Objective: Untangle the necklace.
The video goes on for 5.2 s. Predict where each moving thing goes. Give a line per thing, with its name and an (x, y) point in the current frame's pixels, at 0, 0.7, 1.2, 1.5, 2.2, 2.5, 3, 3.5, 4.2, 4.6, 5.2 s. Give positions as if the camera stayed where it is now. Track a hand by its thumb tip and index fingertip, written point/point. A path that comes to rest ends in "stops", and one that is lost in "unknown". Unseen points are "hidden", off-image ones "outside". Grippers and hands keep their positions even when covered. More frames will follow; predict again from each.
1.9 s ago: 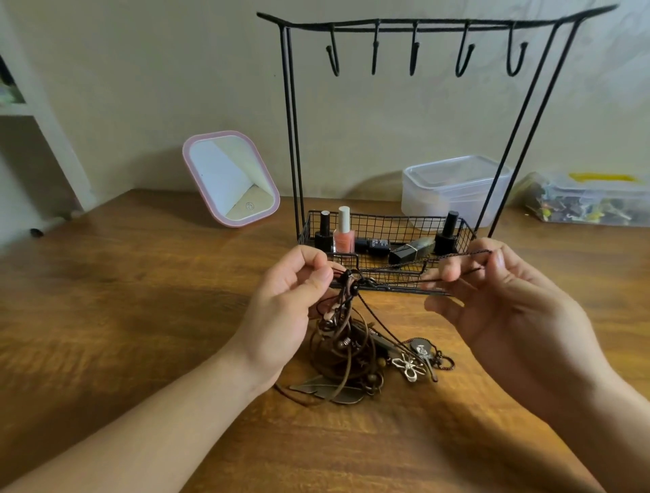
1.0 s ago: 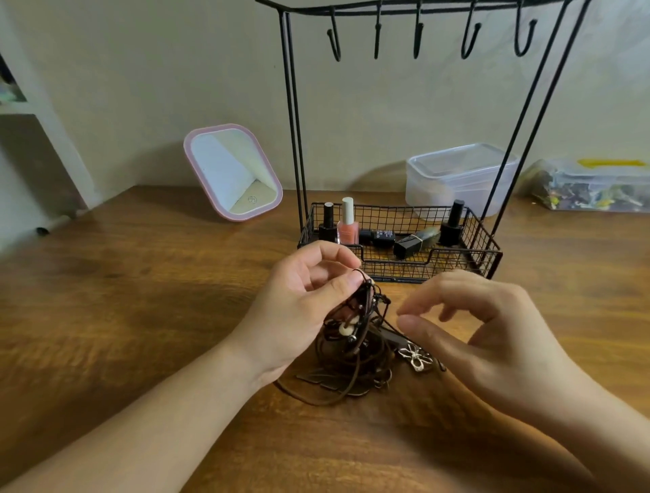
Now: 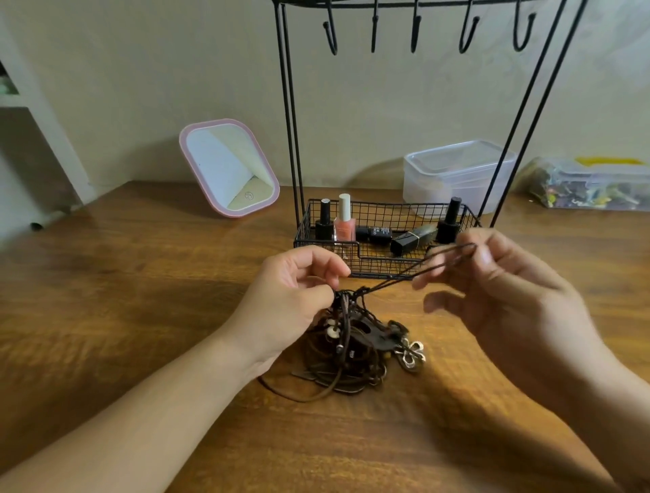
tangled bunch of cord necklaces with pendants: (350, 343) (341, 341) (310, 333) (314, 334) (333, 345) (350, 333) (327, 347) (331, 344) (351, 352) hidden hidden
left hand: (328, 300)/(355, 280) (321, 271)/(334, 258) (295, 281)/(319, 258) (306, 283)/(331, 262) (342, 291)/(342, 251) (306, 283)/(314, 240) (309, 281)/(308, 220) (292, 269)/(288, 219) (378, 312)/(381, 303) unknown
right hand: (471, 251)/(457, 259) (538, 214)/(539, 227) (602, 188)/(594, 221) (448, 294)/(454, 295) (349, 341)/(339, 345) (383, 323)/(395, 326) (356, 332)/(328, 299) (368, 318)/(370, 327) (433, 275)/(418, 264) unknown

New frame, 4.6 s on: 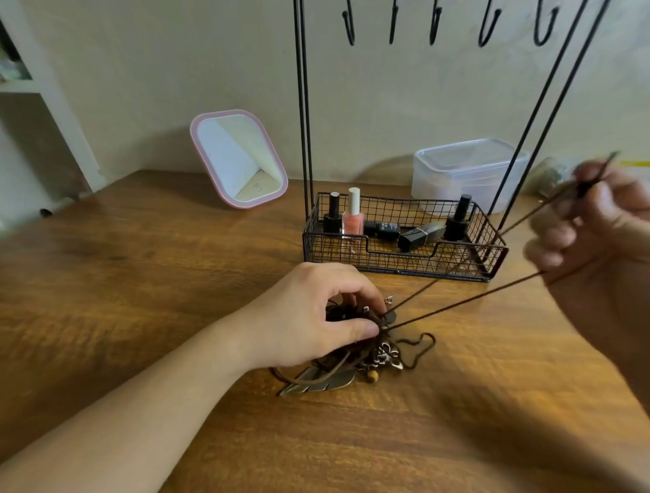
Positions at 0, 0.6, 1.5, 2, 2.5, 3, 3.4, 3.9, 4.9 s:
tangled bunch of cord necklaces with pendants: hidden hidden (359, 303) (375, 317) (365, 317) (331, 309) (357, 328) (327, 342) (313, 346)

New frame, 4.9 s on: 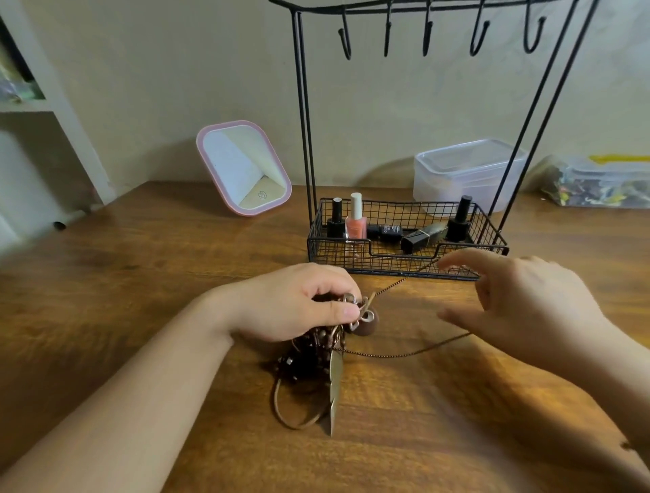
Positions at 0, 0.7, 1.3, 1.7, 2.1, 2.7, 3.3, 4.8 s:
tangled bunch of cord necklaces with pendants: (320, 348) (326, 243) (331, 283) (324, 280) (319, 338) (335, 311) (334, 328) (358, 331)
left hand: (363, 308)/(358, 328) (292, 206)/(332, 212) (309, 299)/(369, 256) (291, 288)/(321, 280) (337, 268)/(336, 269) (329, 281)/(350, 283) (320, 297)/(351, 278) (351, 269)/(376, 293)
right hand: (426, 305)/(426, 255) (426, 291)/(414, 292) (491, 277)/(523, 188) (544, 274)/(566, 179) (508, 312)/(469, 250) (412, 320)/(407, 300) (413, 325)/(427, 341) (478, 244)/(495, 265)

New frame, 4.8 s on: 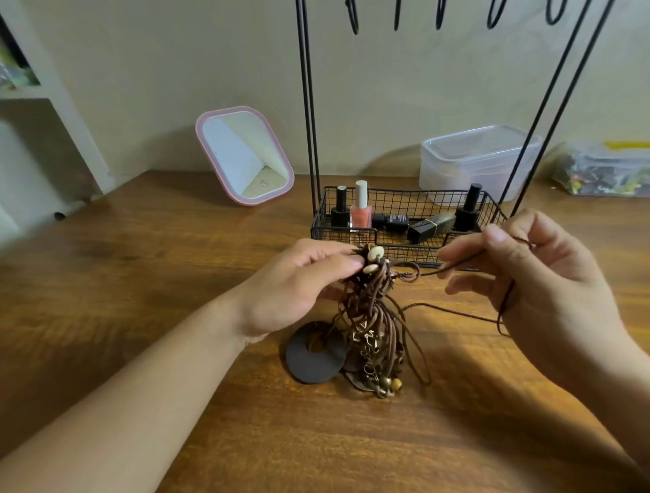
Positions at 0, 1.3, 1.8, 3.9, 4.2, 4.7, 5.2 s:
tangled bunch of cord necklaces with pendants: (366, 323) (334, 329) (333, 335) (348, 301) (360, 257) hidden hidden
left hand: (358, 259)/(384, 284) (362, 253)/(382, 249) (373, 262)/(378, 299) unknown
right hand: (495, 231)/(513, 254) (427, 285)/(426, 285) (462, 250)/(459, 270) (403, 346)/(389, 352) (389, 309)/(374, 309) unknown

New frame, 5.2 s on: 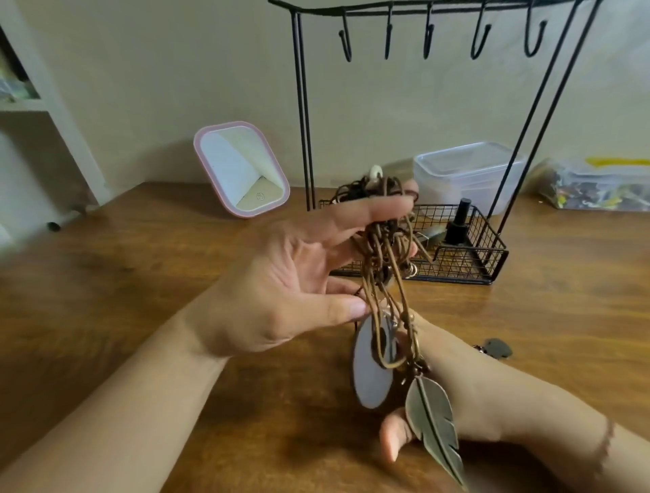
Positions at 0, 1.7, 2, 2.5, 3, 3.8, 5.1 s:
tangled bunch of cord necklaces with pendants: hidden (378, 279) (397, 284) (363, 299) (336, 288) (323, 285) (306, 338)

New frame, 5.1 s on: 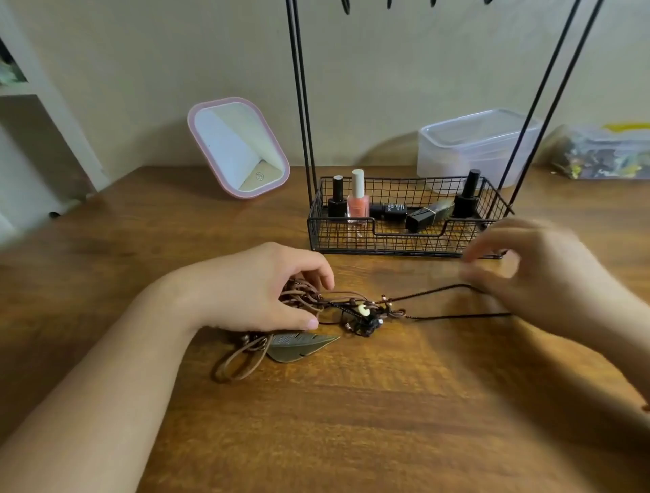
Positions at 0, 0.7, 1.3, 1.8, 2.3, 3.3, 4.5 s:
tangled bunch of cord necklaces with pendants: (310, 317) (363, 316) (359, 302) (369, 307) (361, 312) (368, 324) (369, 327)
left hand: (325, 322)/(343, 290) (377, 317)/(379, 317) (357, 286)/(350, 284) (361, 289)/(351, 285) (358, 282)/(356, 281) (375, 302)/(393, 267) (385, 280)/(397, 293)
right hand: (460, 276)/(462, 268) (425, 288)/(419, 299) (418, 309)/(406, 292) (414, 319)/(413, 322) (416, 308)/(426, 319) (410, 295)/(403, 311) (421, 270)/(407, 304)

